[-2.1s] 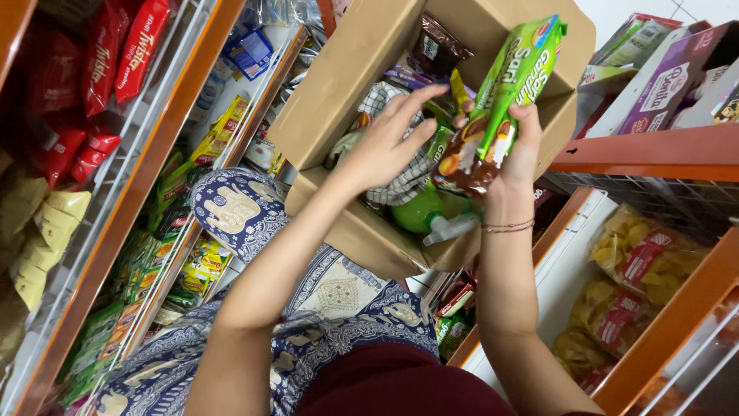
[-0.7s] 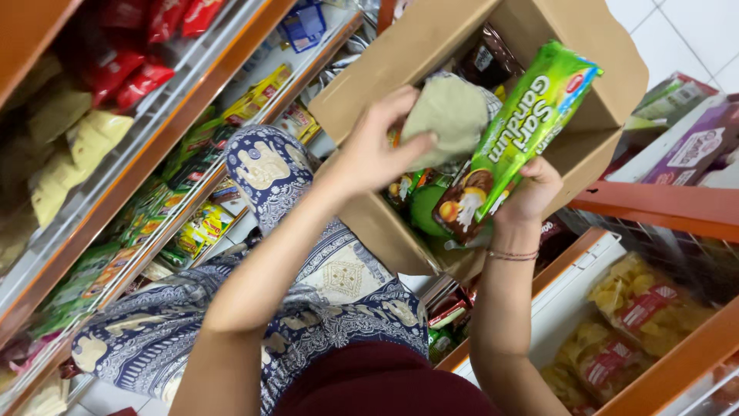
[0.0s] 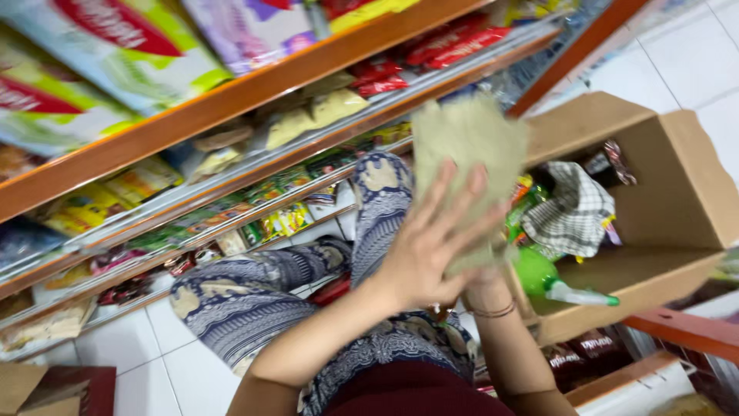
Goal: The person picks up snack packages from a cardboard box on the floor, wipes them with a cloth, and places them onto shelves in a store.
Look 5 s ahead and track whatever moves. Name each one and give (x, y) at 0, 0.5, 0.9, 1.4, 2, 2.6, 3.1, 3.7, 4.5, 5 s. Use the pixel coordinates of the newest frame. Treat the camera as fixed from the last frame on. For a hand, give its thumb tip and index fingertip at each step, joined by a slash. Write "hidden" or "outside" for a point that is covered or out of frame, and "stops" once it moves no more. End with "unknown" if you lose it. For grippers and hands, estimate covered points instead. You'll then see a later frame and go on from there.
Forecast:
green Sari Gandum biscuit pack: (519, 227) (389, 290) (425, 182) (418, 197) (447, 187) (478, 149) (553, 260) (678, 289) (685, 299) (523, 306)
pale green cloth: (468, 168) (354, 164) (412, 278) (344, 296) (392, 201) (451, 222) (531, 150) (508, 160) stops
checkered cloth: (572, 210) (572, 210) (572, 210) (572, 210) (572, 210) (572, 210) (572, 210) (571, 218) (635, 234) (571, 205)
left hand: (491, 267)/(499, 210) (387, 215)/(374, 160) (393, 354)/(411, 313) (389, 315)/(370, 283) (398, 277)/(402, 218) (439, 293)/(477, 263) (535, 144)/(548, 119) (572, 204)/(617, 185) (672, 235)/(696, 227) (624, 280)/(642, 214)
right hand: (499, 216)/(477, 179) (403, 224)/(395, 188) (441, 205)/(398, 186) (424, 214)/(420, 160) (435, 245)/(417, 203) (477, 239)/(461, 208) (575, 269)/(543, 241) (708, 309)/(671, 275) (706, 311)/(684, 282) (584, 254)/(571, 221)

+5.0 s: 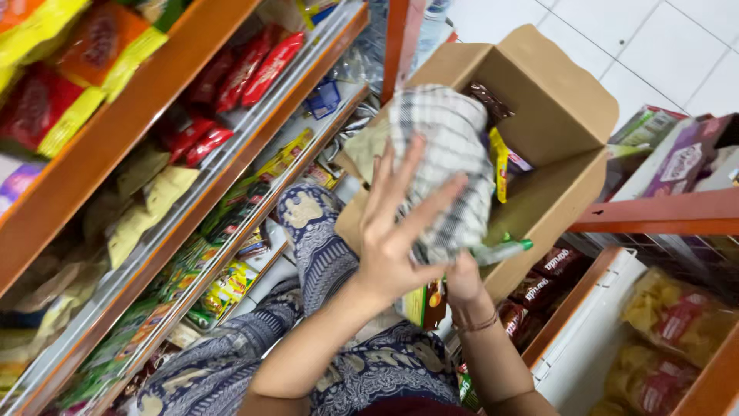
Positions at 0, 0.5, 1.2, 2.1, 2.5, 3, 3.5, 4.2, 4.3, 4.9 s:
green Sari Gandum biscuit pack: (425, 298) (378, 279) (315, 228) (300, 328) (324, 183) (398, 279) (522, 210) (449, 186) (431, 161) outside
checkered cloth: (441, 171) (324, 177) (290, 266) (211, 228) (342, 267) (387, 136) (413, 178) stops
left hand: (468, 257)/(454, 187) (340, 280)/(290, 211) (282, 316)/(271, 267) (253, 318)/(221, 286) (325, 319)/(332, 310) (382, 175)/(357, 137) (424, 192)/(454, 192) (372, 324)/(355, 271) (379, 306)/(338, 289) (371, 228)/(338, 207)
right hand: (454, 225)/(439, 192) (389, 240)/(367, 222) (350, 250)/(302, 210) (282, 272)/(269, 248) (372, 246)/(355, 233) (430, 280)/(389, 256) (502, 237)/(513, 197) (476, 205)/(429, 168) (459, 187)/(426, 161) (400, 172)/(410, 113)

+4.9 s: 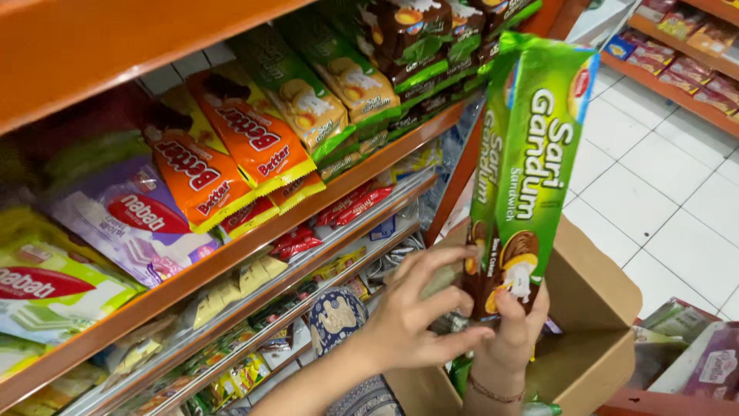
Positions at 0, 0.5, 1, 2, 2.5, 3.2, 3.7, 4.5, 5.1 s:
green Sari Gandum biscuit pack: (529, 173) (523, 112) (529, 53) (492, 4) hidden hidden hidden hidden hidden
green spray bottle: (500, 367) (500, 367) (500, 367) (500, 367) (500, 367) (500, 367) (500, 367) (452, 322) (463, 306)
open cardboard box: (531, 329) (531, 329) (531, 329) (531, 329) (527, 297) (519, 306) (517, 300) (521, 308) (521, 308)
orange Better biscuit pack: (493, 303) (493, 303) (493, 303) (493, 303) (493, 303) (493, 303) (493, 303) (493, 303) (476, 309)
left hand: (480, 331)/(460, 310) (425, 134)/(421, 78) (429, 92)/(419, 28) (443, 94)/(415, 25) (467, 264)/(470, 223) (418, 268)/(442, 237) (431, 229)/(465, 212) (443, 356)/(458, 344) (460, 306)/(462, 293)
right hand: (500, 292)/(506, 248) (552, 189)/(566, 156) (595, 97)/(575, 68) (484, 18)/(504, 5) (579, 155)/(599, 140) (530, 335)/(532, 325) (505, 332)/(507, 329) (474, 339)/(461, 312) (465, 336)/(456, 319)

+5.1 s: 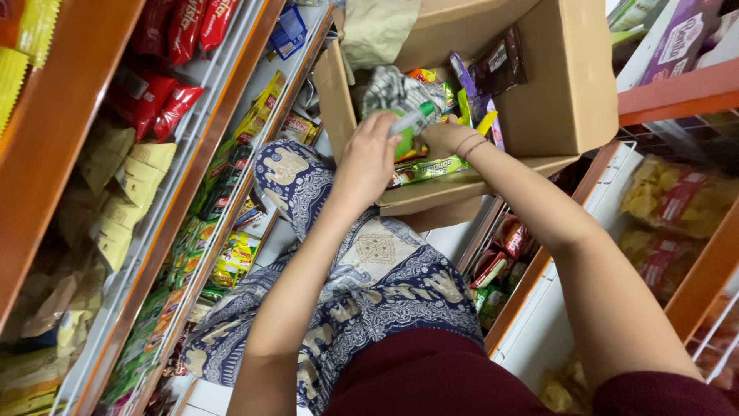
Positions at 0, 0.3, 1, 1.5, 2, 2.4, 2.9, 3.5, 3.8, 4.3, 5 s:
green Sari Gandum biscuit pack: (430, 170) (405, 175) (487, 157) (492, 144) (307, 126) (200, 73) outside outside outside hidden hidden
green spray bottle: (397, 134) (395, 121) (384, 134) (376, 148) hidden hidden hidden (352, 151) stops
orange Better biscuit pack: (430, 129) (423, 137) (390, 160) stops
left hand: (396, 136)/(395, 119) (385, 135)/(383, 117) (387, 160)/(394, 147) (394, 163)/(391, 144) (276, 116)/(217, 71) outside (326, 107)/(156, 8) (335, 20)/outside outside outside outside
right hand: (431, 164)/(418, 151) (425, 183)/(413, 164) (486, 153)/(478, 141) (515, 134)/(493, 121) (387, 203)/(358, 132) (361, 156)/(339, 94) (273, 46)/outside outside outside unknown

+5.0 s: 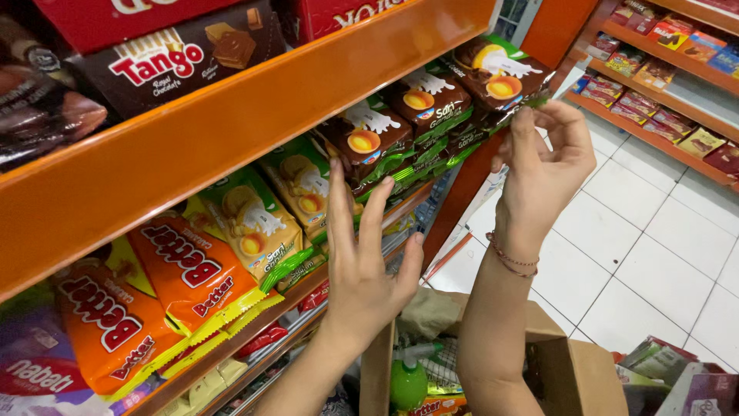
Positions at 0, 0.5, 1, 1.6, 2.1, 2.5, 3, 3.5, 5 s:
green Sari Gandum biscuit pack: (499, 72) (483, 62) (481, 63) hidden hidden hidden hidden hidden hidden
open cardboard box: (485, 370) (485, 370) (485, 370) (495, 363) (485, 380) (488, 396) (495, 408) outside outside
brown Wafello wafer pack: (520, 361) (520, 361) (520, 361) (520, 361) (520, 361) (520, 361) (512, 379) (477, 415) outside
left hand: (415, 233)/(385, 179) (408, 230)/(379, 178) (405, 226)/(382, 180) (394, 367)/(384, 344) (389, 332)/(382, 319) (396, 314)/(394, 299) (397, 328)/(396, 305) (440, 382)/(455, 374) outside
right hand: (523, 107)/(533, 105) (500, 92)/(526, 83) (493, 83)/(540, 77) (556, 303)/(567, 303) (522, 394)/(527, 389) outside/(493, 410) (509, 384)/(521, 379) outside outside

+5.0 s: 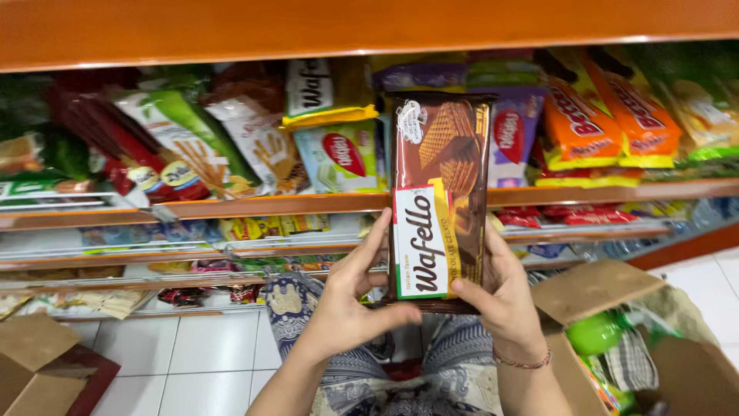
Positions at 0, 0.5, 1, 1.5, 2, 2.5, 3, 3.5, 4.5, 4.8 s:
brown Wafello wafer pack: (440, 202) (406, 172) (310, 120) (315, 101) (328, 101) (336, 101) (295, 88) hidden hidden hidden
orange Better biscuit pack: (571, 366) (571, 366) (571, 366) (571, 366) (571, 366) (571, 366) (571, 366) (571, 366) (526, 374) (536, 373)
left hand: (422, 314)/(390, 208) (389, 288)/(352, 197) (307, 180)/(254, 131) (287, 143)/(260, 114) (303, 140)/(281, 112) (315, 140)/(298, 115) (405, 233)/(408, 212) (536, 348)/(549, 338) (544, 361)/(549, 350) (547, 360)/(543, 345)
right hand: (446, 279)/(461, 208) (427, 238)/(436, 168) (367, 167)/(375, 138) (359, 128)/(370, 128) (366, 132)/(371, 119) (367, 128)/(378, 110) (410, 224)/(424, 205) (580, 366)/(595, 358) (520, 371)/(530, 350) (525, 385)/(536, 358)

